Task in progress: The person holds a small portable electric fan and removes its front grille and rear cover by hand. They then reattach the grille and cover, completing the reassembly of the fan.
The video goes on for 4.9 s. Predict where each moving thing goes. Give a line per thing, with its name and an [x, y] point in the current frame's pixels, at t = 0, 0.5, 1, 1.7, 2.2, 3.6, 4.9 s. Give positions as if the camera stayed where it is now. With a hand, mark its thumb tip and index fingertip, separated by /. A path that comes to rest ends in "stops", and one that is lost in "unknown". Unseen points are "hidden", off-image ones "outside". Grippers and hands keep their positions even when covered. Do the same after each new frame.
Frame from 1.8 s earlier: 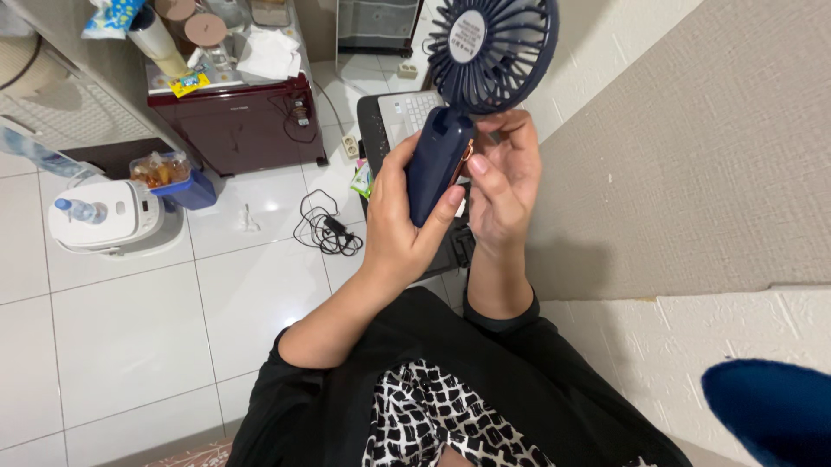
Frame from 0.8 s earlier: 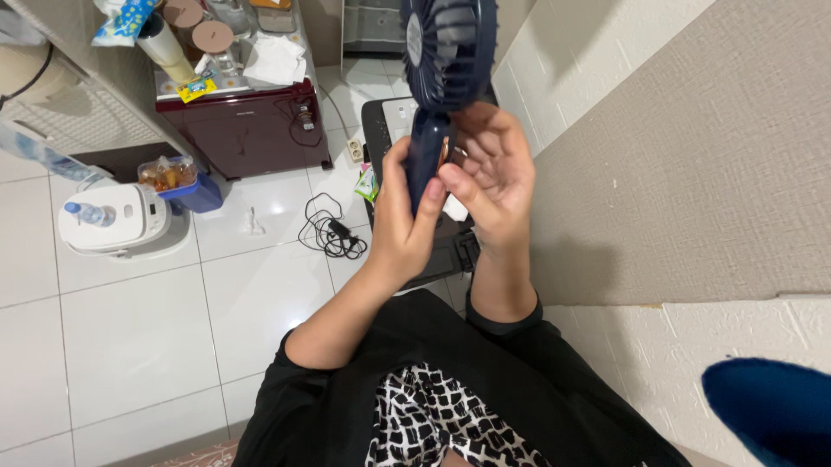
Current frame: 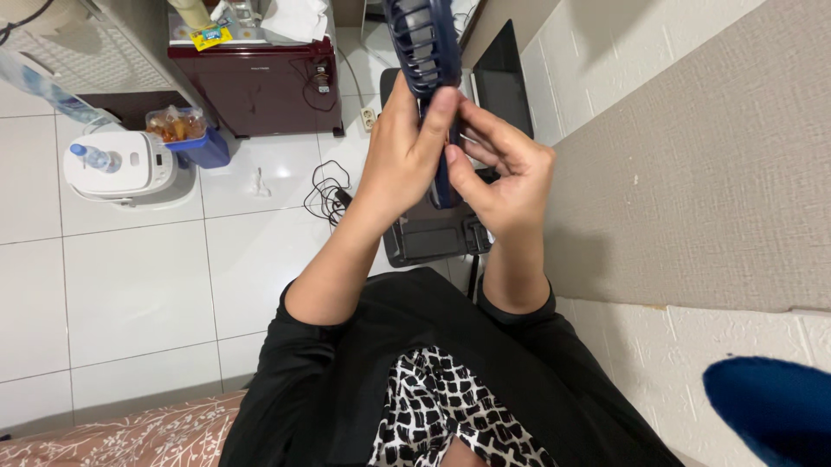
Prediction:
navy handheld fan: [430, 84] [428, 63] [411, 71] [390, 74] [440, 123] [453, 154] [437, 137]
round navy front fan grille: [445, 39] [461, 25] [431, 36] [358, 26] [388, 105] [450, 220] [455, 205]
left hand: [447, 95]/[440, 72] [440, 81]/[466, 60] [421, 90]/[422, 48] [272, 66]/[414, 24] [397, 132]/[374, 53] [449, 110]/[465, 94] [441, 108]/[427, 75]
right hand: [453, 148]/[466, 101] [452, 139]/[464, 90] [454, 143]/[463, 107] [456, 155]/[482, 99] [499, 146]/[524, 98] [479, 104]/[480, 46] [460, 156]/[471, 106]

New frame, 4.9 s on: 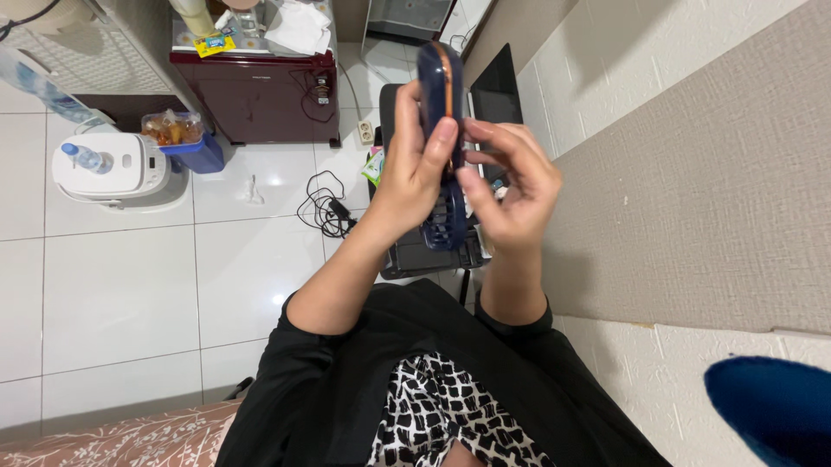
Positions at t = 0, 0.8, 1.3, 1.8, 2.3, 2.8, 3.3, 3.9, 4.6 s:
navy handheld fan: [444, 149] [453, 178] [442, 194] [469, 156] [459, 176] [437, 127] [487, 66] [445, 76] [457, 90]
round navy front fan grille: [458, 214] [461, 236] [432, 256] hidden hidden hidden [486, 3] [446, 29] [477, 52]
left hand: [449, 121]/[435, 91] [444, 118]/[470, 106] [427, 121]/[489, 154] [474, 189]/[477, 113] [468, 213]/[462, 140] [471, 145]/[489, 141] [448, 134]/[415, 84] [468, 141]/[472, 87] [472, 152]/[470, 94]
right hand: [466, 167]/[477, 121] [479, 185]/[496, 98] [501, 179]/[520, 119] [487, 176]/[504, 121] [491, 216]/[496, 153] [497, 208]/[515, 138] [514, 163]/[554, 132] [471, 175]/[509, 141] [490, 149]/[504, 122]

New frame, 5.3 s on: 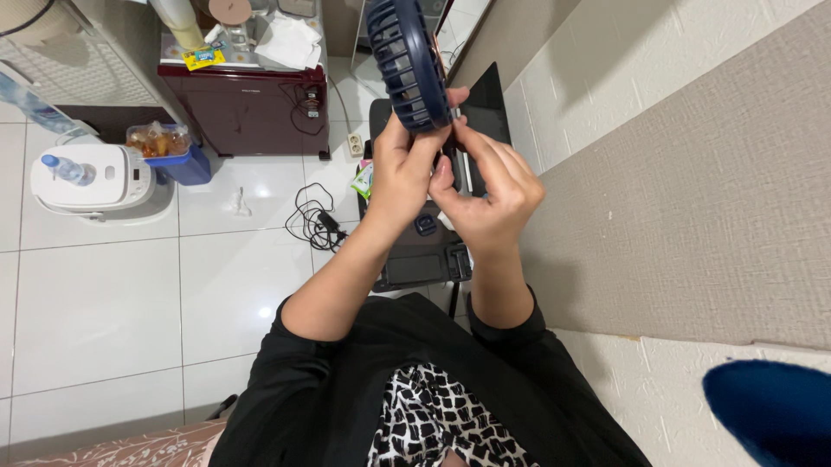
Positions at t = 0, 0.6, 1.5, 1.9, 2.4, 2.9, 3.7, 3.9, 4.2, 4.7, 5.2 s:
navy handheld fan: [413, 84] [413, 89] [424, 86] [415, 105] [449, 137] [444, 135] [468, 152] [474, 156] [472, 154] [452, 159] [440, 144]
round navy front fan grille: [427, 58] [428, 59] [445, 51] [420, 56] [479, 117] [469, 109] [498, 143] [506, 146] [508, 142] [502, 141] [540, 191]
left hand: [441, 120]/[449, 94] [440, 117]/[444, 96] [449, 120]/[442, 109] [413, 124]/[445, 128] [442, 150]/[458, 176] [444, 156]/[443, 167] [457, 188]/[465, 167] [461, 192]/[471, 173] [455, 195]/[468, 178] [450, 187]/[453, 198] [424, 168]/[443, 188]
right hand: [445, 153]/[462, 123] [444, 135]/[457, 108] [458, 134]/[470, 125] [478, 162]/[490, 142] [420, 145]/[513, 66] [434, 160]/[490, 71] [476, 182]/[516, 92] [476, 189]/[525, 96] [478, 191]/[522, 101] [487, 174]/[533, 99] [503, 224]/[596, 135]

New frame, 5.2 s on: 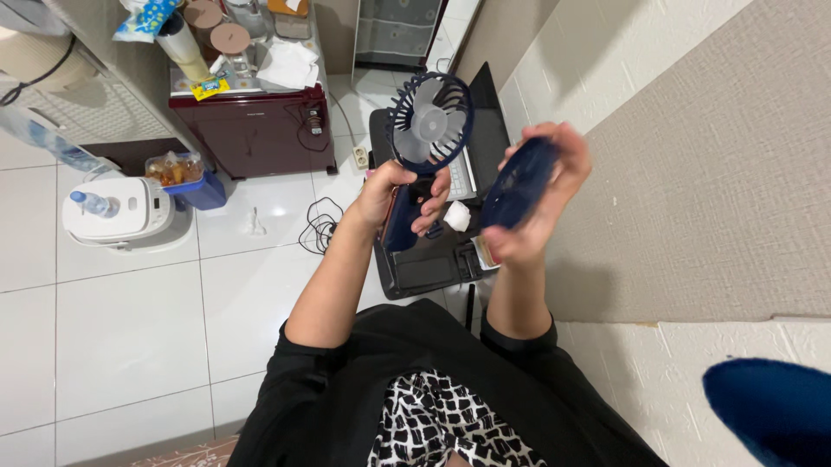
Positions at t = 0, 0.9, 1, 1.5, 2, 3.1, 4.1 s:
navy handheld fan: [422, 149] [415, 143] [415, 140] [465, 163] [454, 167] [432, 170] [413, 171]
round navy front fan grille: [519, 185] [510, 216] [501, 203] [497, 156] [480, 153] [446, 139] [425, 138]
left hand: [408, 174]/[431, 191] [410, 169]/[430, 180] [413, 161]/[435, 176] [450, 206]/[452, 186] [449, 204]/[462, 208] [434, 185]/[439, 202] [409, 192]/[431, 199]
right hand: [484, 221]/[570, 124] [550, 247]/[495, 156] [531, 237]/[496, 138] [474, 204]/[514, 105] [438, 190]/[512, 112] [433, 137]/[458, 105] [416, 185]/[438, 156]

